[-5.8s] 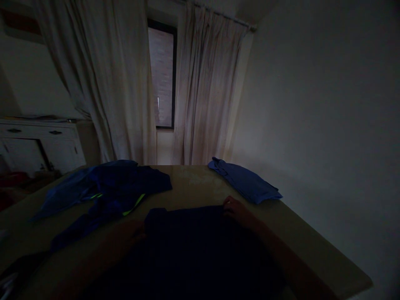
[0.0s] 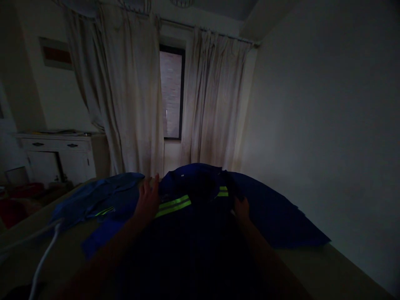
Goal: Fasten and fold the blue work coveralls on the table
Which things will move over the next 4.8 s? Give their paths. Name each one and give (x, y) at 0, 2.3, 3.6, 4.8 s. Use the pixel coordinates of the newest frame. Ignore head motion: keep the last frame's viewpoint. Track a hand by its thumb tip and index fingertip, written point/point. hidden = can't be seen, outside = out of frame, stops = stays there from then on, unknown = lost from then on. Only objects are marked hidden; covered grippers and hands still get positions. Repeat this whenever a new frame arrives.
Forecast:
dark blue work shirt with reflective stripes and chest logo: (184, 233) (193, 287) (179, 258) (179, 263)
right hand: (233, 192)/(234, 190) outside (192, 246)/(193, 242) (185, 248)/(187, 245)

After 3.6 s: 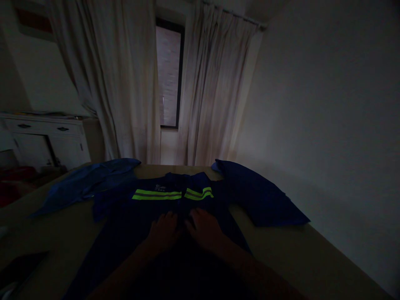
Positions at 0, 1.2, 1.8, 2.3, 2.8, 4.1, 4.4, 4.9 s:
left hand: (178, 229)/(177, 222) (178, 219)/(180, 219) (176, 215)/(178, 214) (178, 223)/(182, 215) (179, 211)/(180, 214) (177, 221)/(177, 226) stops
right hand: (187, 223)/(188, 220) (181, 226)/(182, 223) (181, 222)/(180, 225) (184, 219)/(182, 218) (176, 238)/(181, 236) (178, 235)/(178, 232) stops

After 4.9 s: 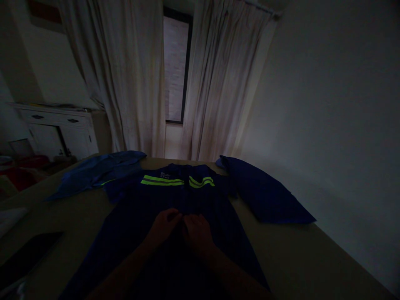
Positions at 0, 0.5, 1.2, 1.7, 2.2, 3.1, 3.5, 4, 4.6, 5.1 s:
left hand: (182, 213)/(181, 217) (182, 213)/(184, 216) (179, 230)/(185, 216) (182, 230)/(180, 232) (179, 241)/(178, 238) (181, 239)/(175, 237) stops
right hand: (185, 225)/(183, 224) (184, 221)/(185, 223) (198, 213)/(191, 211) (173, 259)/(171, 251) (173, 263)/(179, 255) (177, 253)/(178, 252) (177, 249)/(179, 248) stops

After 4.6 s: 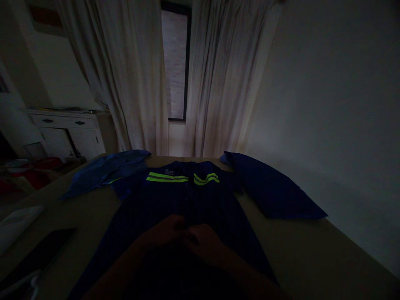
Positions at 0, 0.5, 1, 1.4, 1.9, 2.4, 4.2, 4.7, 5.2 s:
left hand: (188, 234)/(182, 233) (188, 233)/(180, 232) (190, 227)/(181, 230) (189, 226)/(182, 229) (190, 225)/(182, 228) (190, 225)/(184, 229) (209, 284)/(218, 268) unknown
right hand: (183, 242)/(186, 243) (183, 243)/(184, 243) (184, 241)/(184, 243) (184, 241)/(184, 241) (187, 242)/(185, 242) (183, 236)/(188, 237) (212, 235)/(210, 206) (228, 269)/(219, 229) (222, 283)/(212, 245)

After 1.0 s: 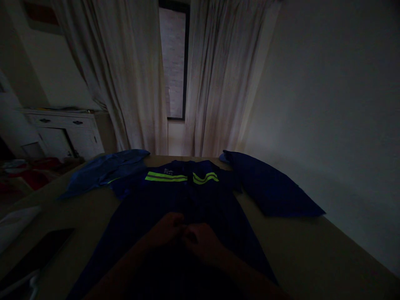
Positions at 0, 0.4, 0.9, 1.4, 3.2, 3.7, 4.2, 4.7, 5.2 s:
dark blue work shirt with reflective stripes and chest logo: (181, 221) (181, 221) (181, 221) (181, 222) (181, 223) (181, 230) (182, 229) (180, 217) (182, 222)
left hand: (189, 226)/(181, 230) (188, 225)/(181, 228) (189, 224)/(181, 227) (189, 224)/(183, 228) (209, 282)/(218, 266) unknown
right hand: (184, 240)/(183, 242) (184, 240)/(183, 240) (186, 241)/(184, 241) (182, 235)/(187, 237) (211, 234)/(209, 205) (227, 267)/(217, 228) (221, 281)/(211, 244) (203, 239)/(195, 211) (270, 236)/(257, 222)

